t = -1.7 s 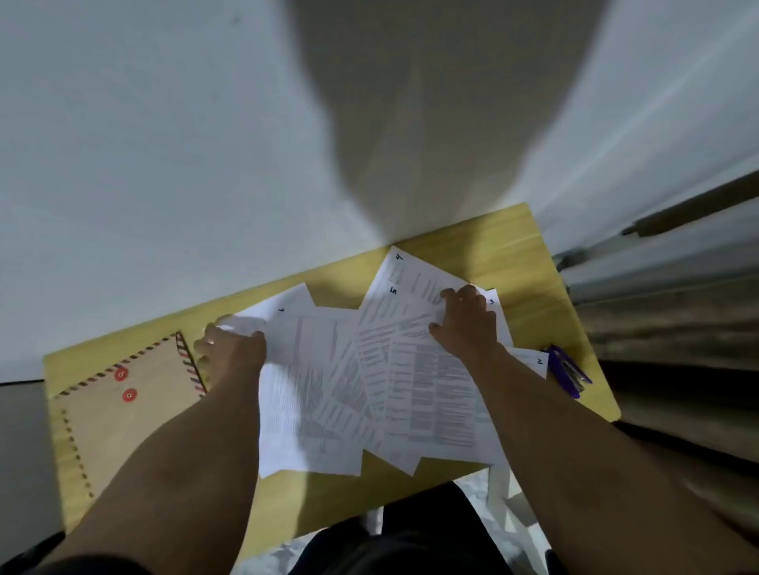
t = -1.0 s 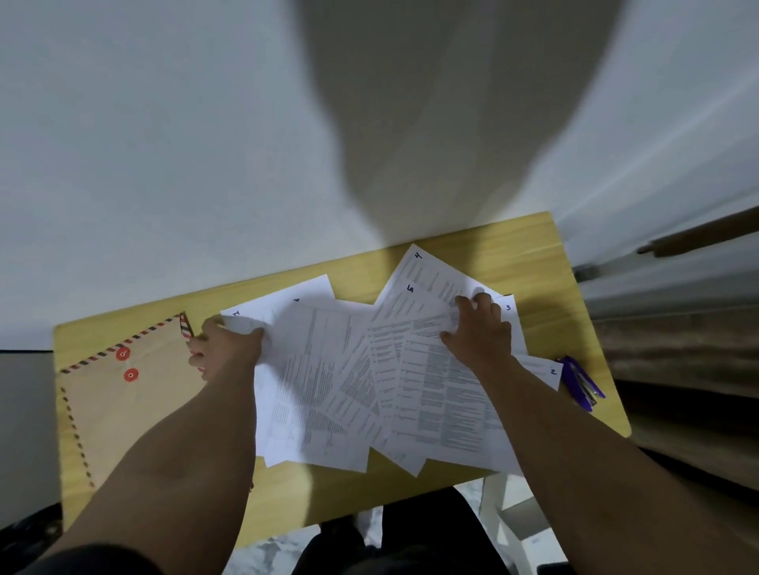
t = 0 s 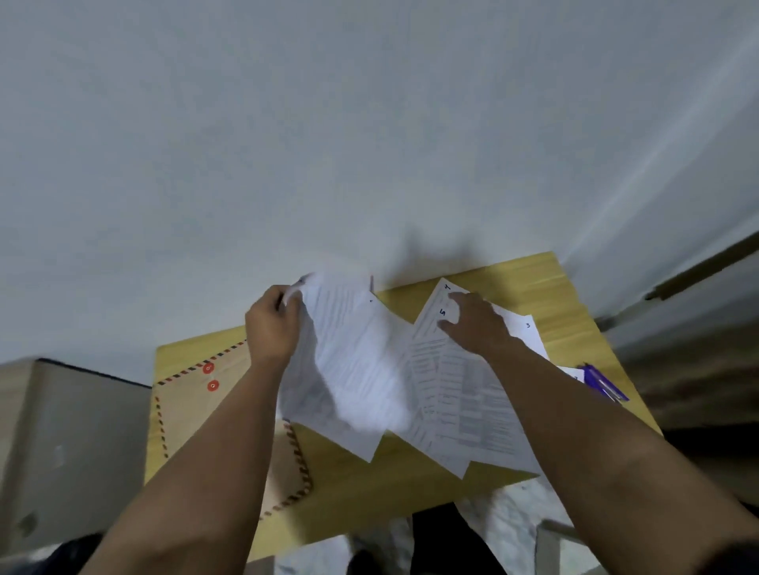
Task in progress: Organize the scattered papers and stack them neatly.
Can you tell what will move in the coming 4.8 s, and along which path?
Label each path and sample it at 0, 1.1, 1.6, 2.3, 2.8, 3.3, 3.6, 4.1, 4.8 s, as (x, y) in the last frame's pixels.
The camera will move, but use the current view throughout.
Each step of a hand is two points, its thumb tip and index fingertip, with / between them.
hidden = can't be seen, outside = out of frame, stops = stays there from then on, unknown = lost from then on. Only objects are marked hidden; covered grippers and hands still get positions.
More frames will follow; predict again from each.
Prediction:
printed sheet numbered 1: (332, 358) (406, 438) (462, 394) (464, 391) (450, 411) (440, 424) (443, 424) (434, 450) (337, 557)
printed sheet numbered 2: (504, 421) (498, 407) (492, 419) (478, 440) (479, 439) (481, 432) (483, 431) (497, 353) (392, 383)
left hand: (292, 295)/(297, 300) (419, 370)/(414, 379) (458, 355)/(449, 361) (453, 356)/(451, 365) (435, 379)/(443, 390) (428, 387)/(427, 398) (433, 385)/(428, 396) (420, 387)/(422, 397) (290, 413)/(295, 431)
right hand: (437, 323)/(452, 295) (566, 479)/(564, 472) (565, 418)/(601, 401) (564, 415)/(584, 395) (566, 420)/(572, 412) (552, 395)/(556, 371) (554, 390)/(556, 387) (502, 355)/(543, 382) (381, 380)/(361, 382)

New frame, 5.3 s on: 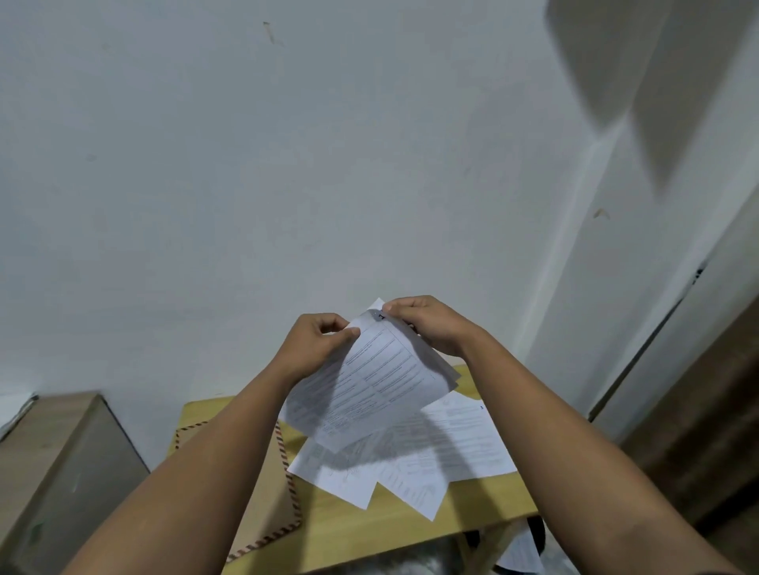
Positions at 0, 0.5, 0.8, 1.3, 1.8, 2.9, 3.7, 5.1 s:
printed sheet numbered 1: (365, 379) (359, 382) (368, 397) (389, 449) (392, 446) (385, 430) (365, 437) (389, 427)
printed sheet numbered 3: (457, 439) (457, 439) (457, 439) (457, 439) (457, 439) (451, 435) (388, 419) hidden
left hand: (356, 329)/(355, 339) (344, 325)/(340, 339) (359, 342)/(358, 345) (378, 389)/(386, 384) (377, 413)/(382, 415) (369, 399)/(371, 401) (343, 396)/(347, 396) (374, 400)/(378, 397)
right hand: (384, 307)/(375, 317) (384, 319)/(376, 318) (397, 343)/(388, 330) (409, 393)/(404, 386) (431, 419)/(426, 414) (481, 405)/(482, 409) (388, 391)/(384, 405) (436, 396)/(446, 382)

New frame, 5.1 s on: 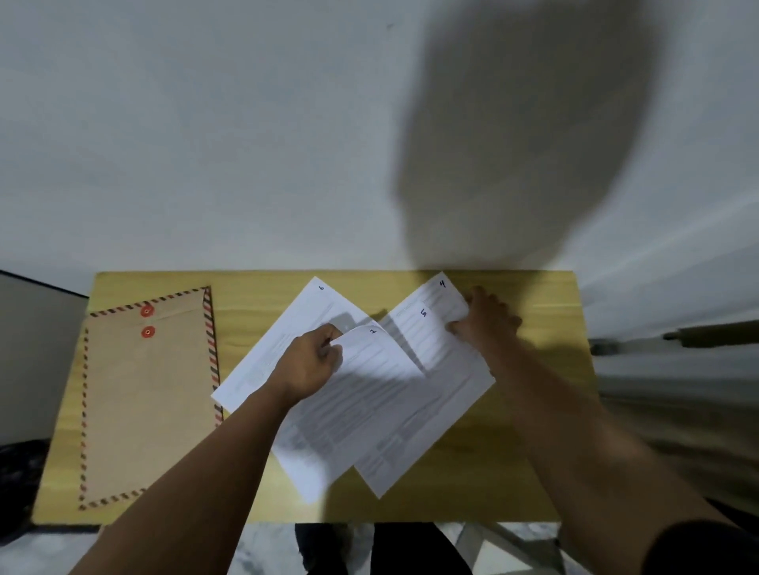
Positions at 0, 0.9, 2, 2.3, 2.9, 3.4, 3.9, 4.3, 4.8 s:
printed sheet numbered 1: (344, 405) (278, 463) (183, 568) (276, 494) (334, 426) (329, 425) (279, 471) outside outside
printed sheet numbered 4: (417, 356) (400, 333) hidden hidden hidden hidden hidden hidden hidden
printed sheet numbered 5: (409, 401) (409, 401) (409, 401) (409, 401) (409, 401) (415, 420) (402, 435) (241, 530) hidden
left hand: (335, 345)/(335, 355) (257, 400)/(253, 421) (113, 467)/(119, 483) (235, 431)/(238, 407) (322, 368)/(322, 379) (313, 365)/(312, 375) (251, 416)/(257, 429) (115, 500)/(113, 530) outside
right hand: (449, 327)/(474, 302) (466, 303)/(456, 283) (227, 528)/(214, 506) (331, 449)/(321, 430) (445, 390)/(485, 366) (458, 382)/(480, 373) (454, 392)/(449, 360) (259, 457)/(265, 490) (84, 538)/(89, 571)

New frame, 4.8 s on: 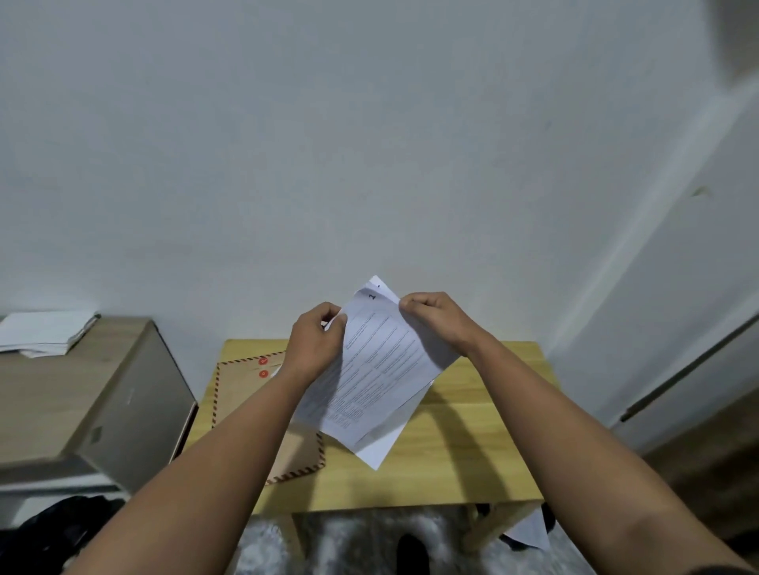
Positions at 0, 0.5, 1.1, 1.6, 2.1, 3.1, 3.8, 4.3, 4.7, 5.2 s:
printed sheet numbered 1: (370, 371) (384, 370) (377, 407) (374, 402) (360, 399) (357, 367) (372, 366) (403, 357) (446, 362) (448, 384)
printed sheet numbered 6: (359, 410) (359, 410) (359, 410) (354, 412) (361, 378) (385, 344) hidden hidden hidden hidden
left hand: (341, 315)/(347, 324) (364, 333)/(371, 328) (356, 377)/(361, 378) (347, 377)/(358, 374) (337, 370)/(334, 377) (323, 323)/(326, 334) (334, 326)/(333, 335) (357, 323)/(359, 322) (402, 330)/(402, 327) (415, 342)/(418, 337)
right hand: (400, 305)/(399, 319) (416, 327)/(410, 325) (411, 368)/(416, 356) (409, 382)/(416, 369) (411, 357)/(406, 359) (425, 343)/(418, 349) (400, 324)/(385, 323) (446, 346)/(443, 336) (475, 350)/(475, 341) (479, 361)/(484, 353)

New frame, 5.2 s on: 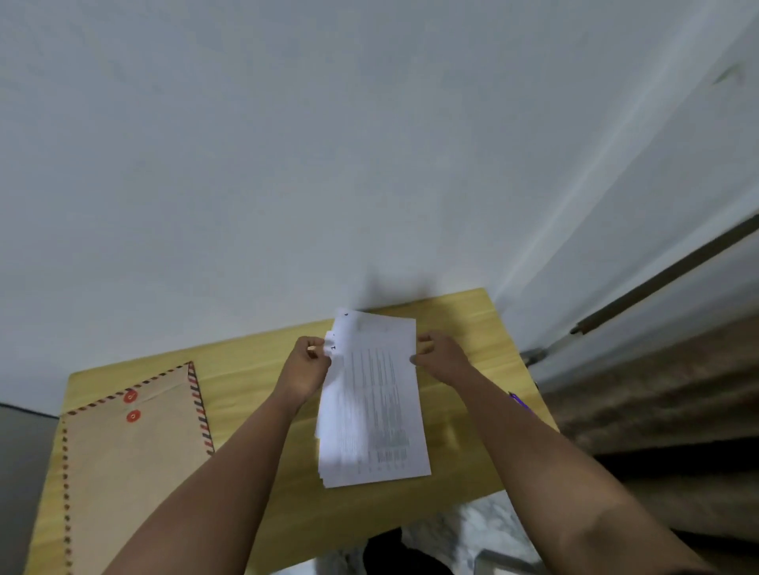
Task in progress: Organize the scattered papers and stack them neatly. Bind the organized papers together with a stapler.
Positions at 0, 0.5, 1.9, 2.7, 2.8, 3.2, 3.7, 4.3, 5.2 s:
printed sheet numbered 1: (372, 403) (377, 404) (400, 323) (395, 301) (392, 314) (392, 319) (383, 362) (377, 394) (362, 409)
purple stapler: (521, 403) (521, 403) (521, 403) (521, 403) (521, 403) (521, 403) (521, 403) (521, 403) (447, 355)
left hand: (323, 355)/(326, 347) (352, 392)/(337, 380) (349, 320)/(357, 309) (359, 302)/(362, 284) (356, 309)/(361, 291) (345, 305)/(359, 292) (365, 292)/(362, 311) (386, 340)/(398, 333) (361, 359)/(361, 373)
right hand: (412, 361)/(419, 342) (394, 385)/(423, 371) (429, 322)/(431, 312) (424, 301)/(428, 288) (422, 310)/(425, 298) (426, 308)/(427, 298) (427, 305)/(426, 287) (500, 367)/(509, 350) (455, 344)/(449, 354)

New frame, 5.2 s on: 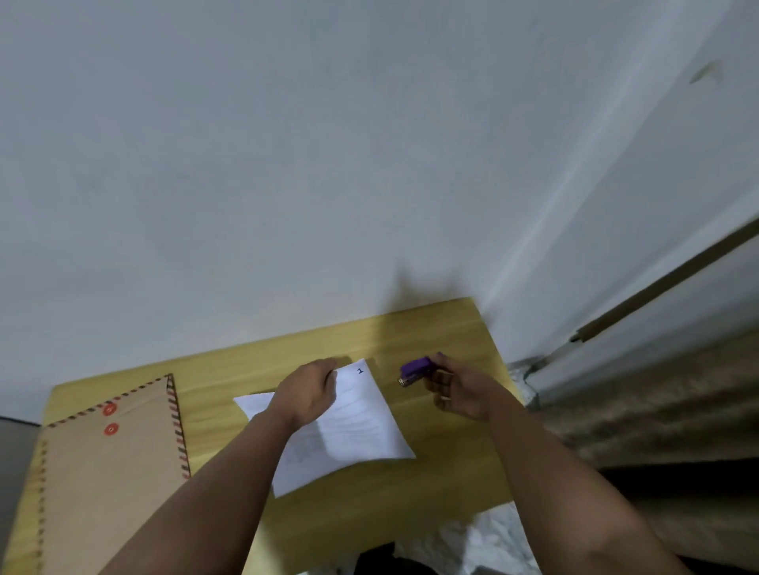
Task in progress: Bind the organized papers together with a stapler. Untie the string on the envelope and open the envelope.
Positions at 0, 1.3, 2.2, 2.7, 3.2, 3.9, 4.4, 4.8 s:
printed sheet numbered 1: (328, 427) outside outside outside outside (341, 432) (355, 424) (339, 431)
purple stapler: (419, 370) outside outside outside outside (478, 403) (469, 412) (461, 419)
left hand: (330, 374)/(328, 390) (146, 517)/(166, 500) (187, 539)/(203, 530) (200, 545)/(216, 538) (264, 492)/(268, 501) (374, 375)/(379, 382) (339, 387)/(336, 370) (148, 463)/(141, 443)
right hand: (428, 359)/(424, 368) (205, 520)/(214, 517) (214, 553)/(230, 553) (207, 574)/(264, 552) (319, 494)/(328, 500) (469, 412)/(482, 412) (447, 398)/(461, 374) (316, 401)/(323, 381)

